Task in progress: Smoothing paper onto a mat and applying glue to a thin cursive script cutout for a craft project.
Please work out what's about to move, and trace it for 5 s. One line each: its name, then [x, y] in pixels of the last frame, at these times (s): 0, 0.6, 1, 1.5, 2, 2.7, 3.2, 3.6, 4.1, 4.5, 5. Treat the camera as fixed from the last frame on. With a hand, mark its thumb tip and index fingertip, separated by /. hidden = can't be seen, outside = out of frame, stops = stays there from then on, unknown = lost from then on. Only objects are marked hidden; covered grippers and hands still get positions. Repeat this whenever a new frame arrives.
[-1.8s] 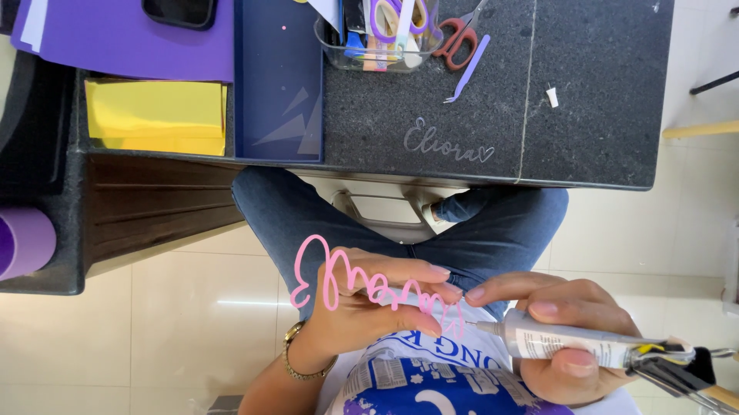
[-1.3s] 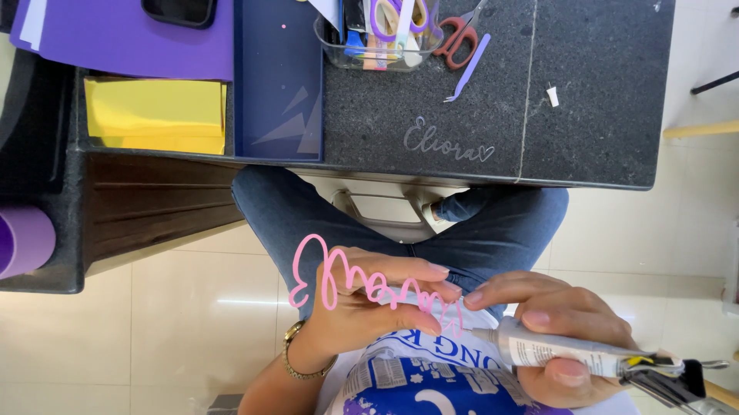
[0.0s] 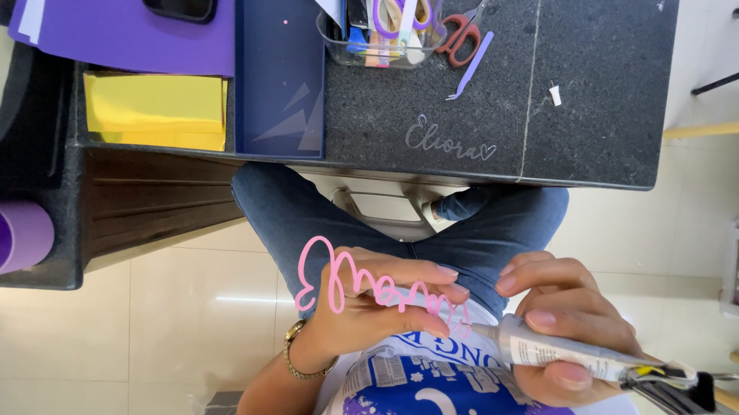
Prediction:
pink cursive script cutout: [380, 289] [382, 288] [380, 289] [380, 290] [379, 290] [377, 289] [329, 267] [250, 256] [296, 233] [329, 267] [358, 283]
glue tube with binder clip: [566, 353] [556, 357] [561, 348] [564, 345] [566, 341] [561, 356] [599, 249] [613, 84] [606, 29] [619, 31] [619, 31]
purple tweezers: [473, 65] [473, 65] [473, 65] [473, 65] [473, 65] [473, 65] [473, 65] [473, 65] [473, 65] [475, 80] [477, 254]
left hand: [449, 332]/[449, 275] [451, 331]/[452, 276] [449, 332]/[450, 276] [450, 332]/[449, 276] [448, 331]/[449, 274] [446, 330]/[447, 275] [390, 290]/[377, 244] [306, 262]/[284, 225] [352, 242]/[339, 207] [403, 295]/[391, 240] [425, 321]/[418, 250]
right hand: [583, 376]/[542, 318] [568, 378]/[527, 323] [573, 370]/[532, 314] [576, 363]/[532, 308] [579, 358]/[539, 305] [572, 376]/[532, 323] [589, 246]/[560, 234] [598, 84]/[624, 80] [568, 35]/[566, 22] [480, 82]/[478, 77] [467, 262]/[470, 240]

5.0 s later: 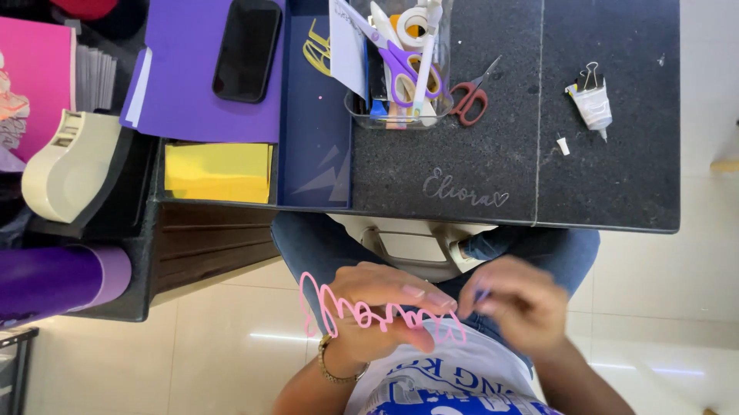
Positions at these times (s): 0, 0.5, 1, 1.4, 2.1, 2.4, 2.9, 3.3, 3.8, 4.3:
pink cursive script cutout: [375, 317] [388, 321] [388, 318] [379, 319] [398, 339] [404, 361] [399, 358] [383, 370] [393, 385] [391, 381]
purple tweezers: [482, 295] [470, 310] [458, 325] [423, 269] [470, 354] [461, 352] [473, 366] [481, 308] [470, 342] [468, 341]
left hand: [431, 352]/[422, 291] [444, 358]/[435, 296] [443, 356]/[435, 296] [438, 353]/[432, 300] [469, 319]/[444, 287] [438, 338]/[449, 310] [467, 328]/[442, 309] [458, 357]/[422, 327] [466, 369]/[429, 346] [467, 367]/[429, 342]
right hand: [479, 302]/[479, 281] [466, 339]/[464, 321] [461, 319]/[459, 316] [429, 277]/[427, 275] [467, 362]/[455, 339] [465, 359]/[452, 331] [446, 367]/[446, 363] [471, 313]/[474, 298] [465, 342]/[470, 325] [468, 343]/[475, 327]

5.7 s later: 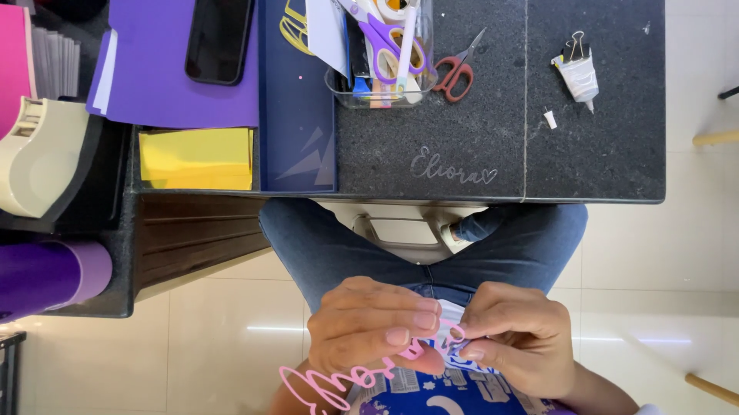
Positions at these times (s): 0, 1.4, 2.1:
pink cursive script cutout: [371, 373] [377, 364] [389, 337]
purple tweezers: [464, 349] [450, 249] [462, 338]
left hand: [445, 366]/[405, 336] [455, 356]/[418, 322] [456, 314]/[432, 288]
right hand: [466, 350]/[458, 329] [456, 261]/[456, 253] [446, 352]/[439, 334]

